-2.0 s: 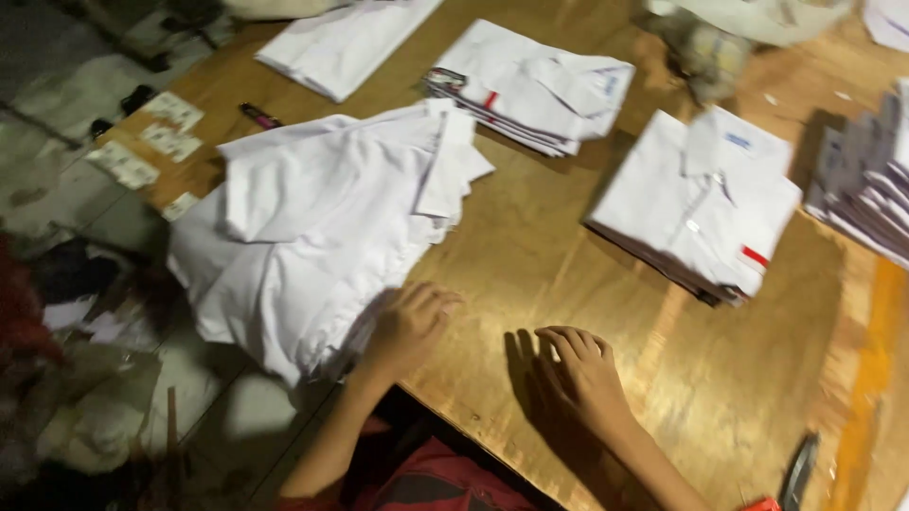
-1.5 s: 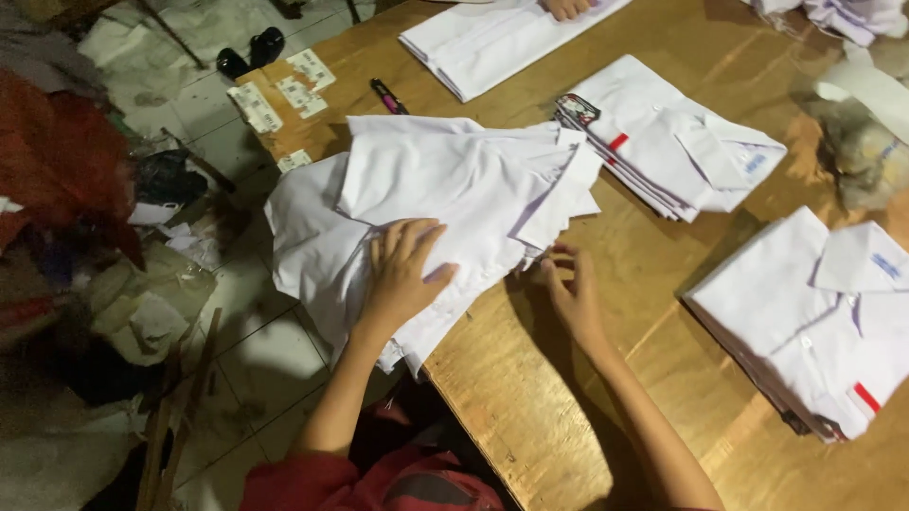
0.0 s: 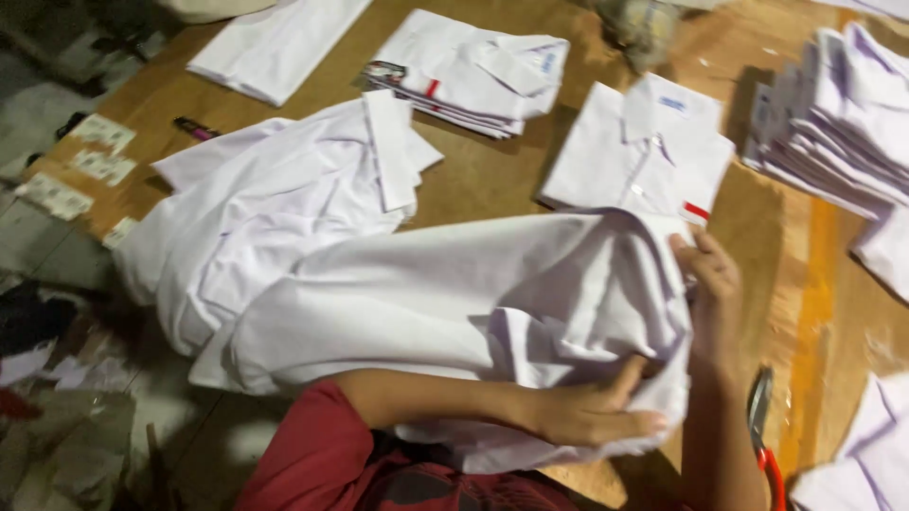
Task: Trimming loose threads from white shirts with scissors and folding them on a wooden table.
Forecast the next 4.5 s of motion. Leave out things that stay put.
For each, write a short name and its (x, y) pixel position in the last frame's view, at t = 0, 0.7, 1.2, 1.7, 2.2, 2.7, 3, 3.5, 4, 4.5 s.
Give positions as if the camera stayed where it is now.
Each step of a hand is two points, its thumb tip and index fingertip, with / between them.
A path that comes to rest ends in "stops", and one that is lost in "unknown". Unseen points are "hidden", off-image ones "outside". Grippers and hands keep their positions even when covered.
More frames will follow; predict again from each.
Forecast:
white short-sleeved shirt with badge: (483, 326) (560, 365) (527, 342) (541, 359) (613, 374) (585, 368) (563, 369) (583, 378) (579, 324) (572, 331)
left hand: (661, 422)/(646, 353) (554, 312)/(557, 271) (486, 252)/(475, 218) (548, 255)/(534, 253) (543, 295)/(534, 307) (515, 267)/(482, 235) (549, 283)/(580, 240) (482, 261)/(517, 260) (419, 203)/(424, 173) (392, 345)/(431, 343)
right hand: (673, 242)/(663, 226) (656, 267)/(687, 247) (676, 323)/(686, 313) (669, 360)/(677, 348) (700, 262)/(685, 232) (618, 340)/(613, 309) (677, 427)/(687, 400) (734, 448)/(746, 423) (880, 395)/(870, 362) (723, 423)/(724, 380)

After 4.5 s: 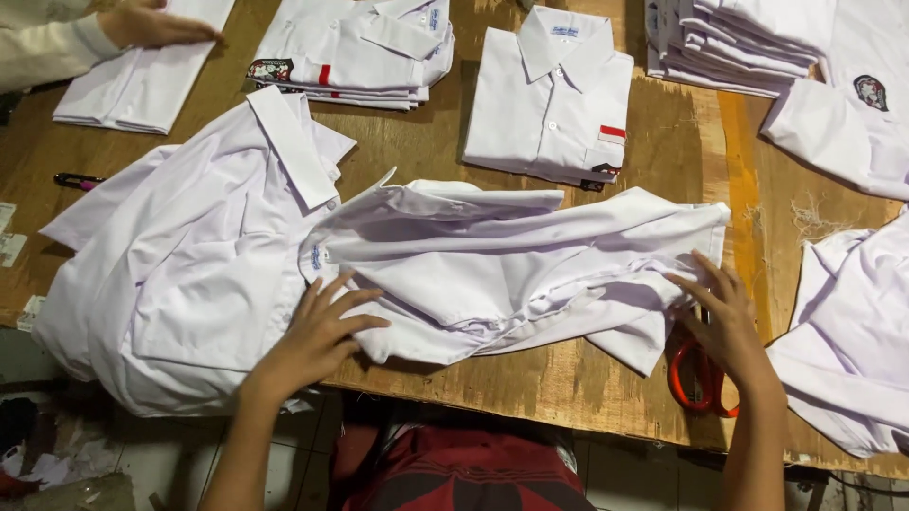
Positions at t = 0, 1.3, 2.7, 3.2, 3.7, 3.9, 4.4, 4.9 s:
white short-sleeved shirt with badge: (518, 273) (522, 311) (553, 279) (535, 294) (539, 293) (545, 297) (542, 310) (524, 312)
left hand: (347, 337)/(385, 324) (420, 207)/(407, 187) (399, 228)/(411, 219) (417, 276)/(422, 268) (478, 231)/(482, 220) (431, 127)/(429, 127) (458, 171)/(465, 154) (474, 264)/(483, 221)
right hand: (679, 317)/(670, 277) (580, 262)/(571, 242) (763, 200)/(756, 202) (696, 337)/(677, 303) (545, 310)/(551, 270) (545, 314)/(551, 275) (547, 332)/(546, 302) (564, 275)/(562, 242)

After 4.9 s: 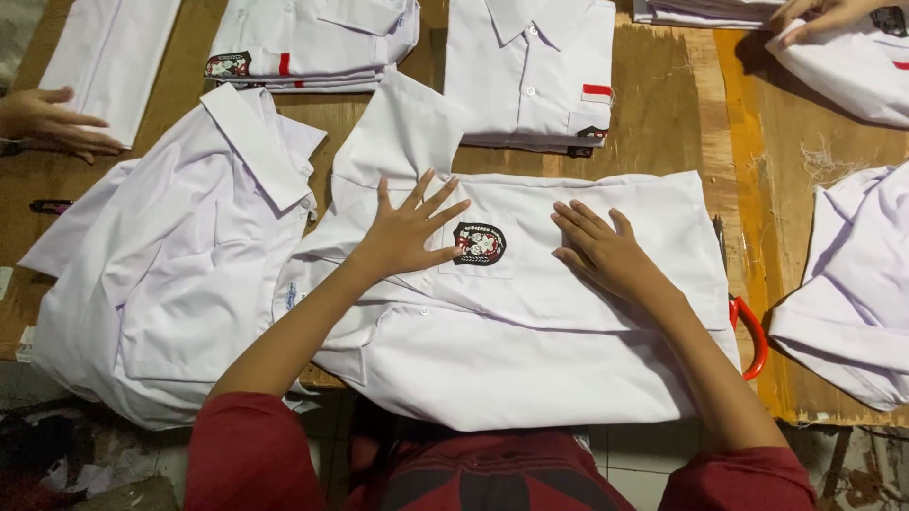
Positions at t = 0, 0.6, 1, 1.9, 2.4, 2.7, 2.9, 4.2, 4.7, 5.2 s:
left hand: (462, 251)/(467, 204) (428, 244)/(436, 205) (375, 197)/(377, 192) (361, 252)/(361, 255) (351, 182)/(339, 162) (334, 160)/(334, 165) (315, 150)/(321, 157) (388, 234)/(397, 213) (385, 244)/(392, 235) (352, 236)/(371, 246)
right hand: (557, 253)/(553, 218) (615, 259)/(609, 248) (575, 230)/(570, 211) (587, 156)/(588, 179) (433, 290)/(416, 254) (436, 299)/(418, 262) (437, 292)/(419, 260) (467, 282)/(455, 276) (453, 280)/(444, 265) (447, 321)/(439, 306)

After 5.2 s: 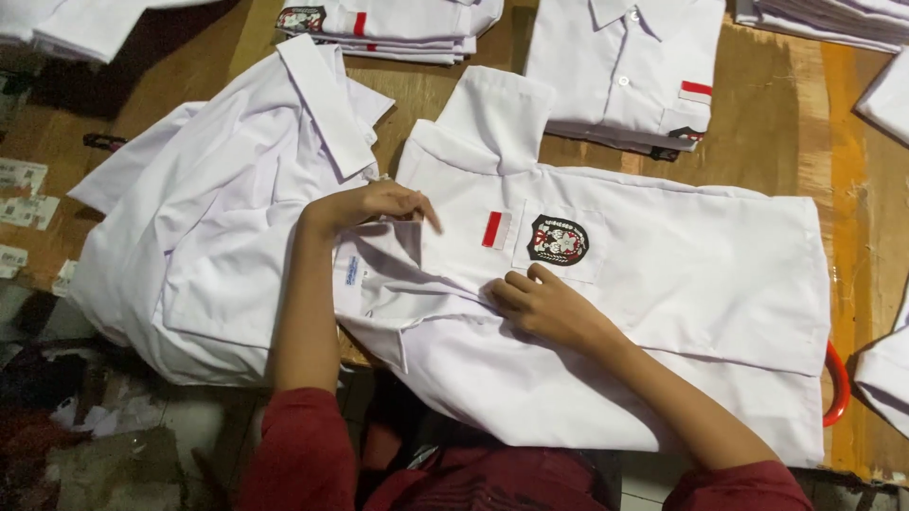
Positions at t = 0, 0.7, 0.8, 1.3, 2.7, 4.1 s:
white short-sleeved shirt with badge: (575, 301) (569, 303) (574, 302) (576, 304) (572, 266) (586, 270)
left hand: (421, 215)/(434, 229) (428, 238)/(416, 251) (441, 226)/(439, 225) (492, 333)/(513, 297) (546, 248)/(555, 229) (448, 236)/(456, 225)
right hand: (501, 320)/(496, 303) (502, 322)/(498, 317) (518, 316)/(513, 317) (746, 317)/(760, 289) (648, 155)/(651, 148) (601, 299)/(585, 279)

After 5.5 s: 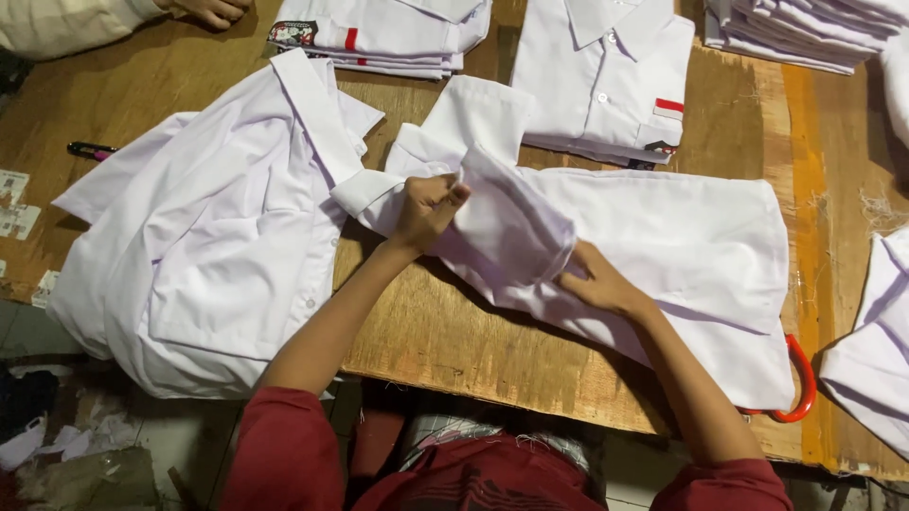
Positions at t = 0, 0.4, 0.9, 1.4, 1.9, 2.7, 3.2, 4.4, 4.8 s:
white short-sleeved shirt with badge: (582, 255) (590, 260) (599, 258) (595, 257) (575, 259) (562, 280) (570, 271) (567, 287) (548, 279)
left hand: (473, 194)/(453, 214) (468, 189)/(446, 222) (465, 198)/(447, 222) (463, 195)/(478, 172) (393, 233)/(382, 235) (377, 251)/(350, 281) (375, 243)/(350, 276) (572, 333)/(583, 306) (605, 238)/(598, 233)
right hand: (552, 277)/(537, 247) (553, 271)/(538, 259) (558, 271)/(550, 269) (593, 243)/(590, 243) (615, 275)/(603, 252) (732, 415)/(770, 381) (774, 362)/(796, 356) (808, 358)/(817, 356) (793, 361)/(796, 351)

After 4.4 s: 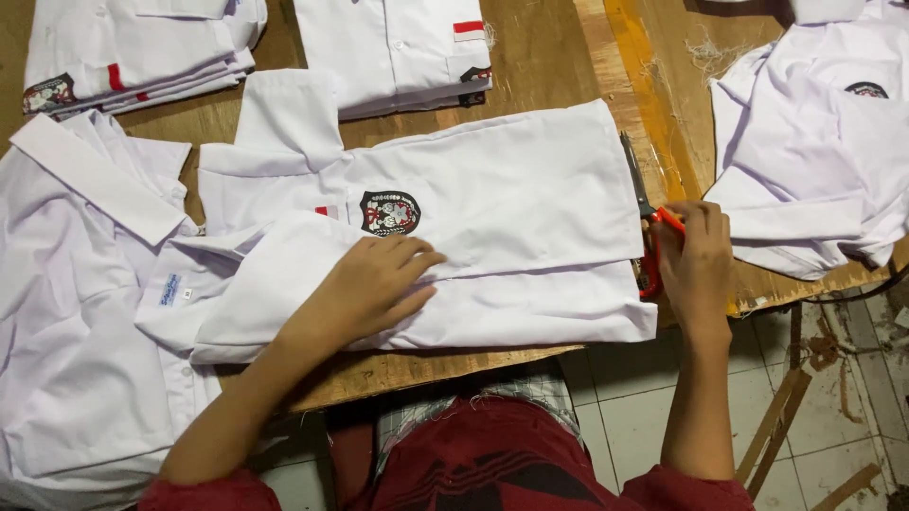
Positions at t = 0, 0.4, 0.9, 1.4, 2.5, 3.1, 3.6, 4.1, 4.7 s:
white short-sleeved shirt with badge: (412, 248) (406, 244) (397, 238) (394, 236) (399, 232) stops
left hand: (433, 291)/(436, 260) (442, 182)/(435, 178) (432, 155)/(435, 145) (476, 209)/(482, 204) (481, 236)/(481, 236) (476, 230)/(480, 231) (479, 224)/(480, 220) stops
right hand: (660, 221)/(667, 215) (646, 230)/(645, 220) (536, 281)/(522, 262) (582, 226)/(610, 177) (627, 191)/(636, 161) (659, 191)/(658, 187) (633, 184)/(633, 183) (618, 197)/(622, 184) (622, 194)/(625, 190)

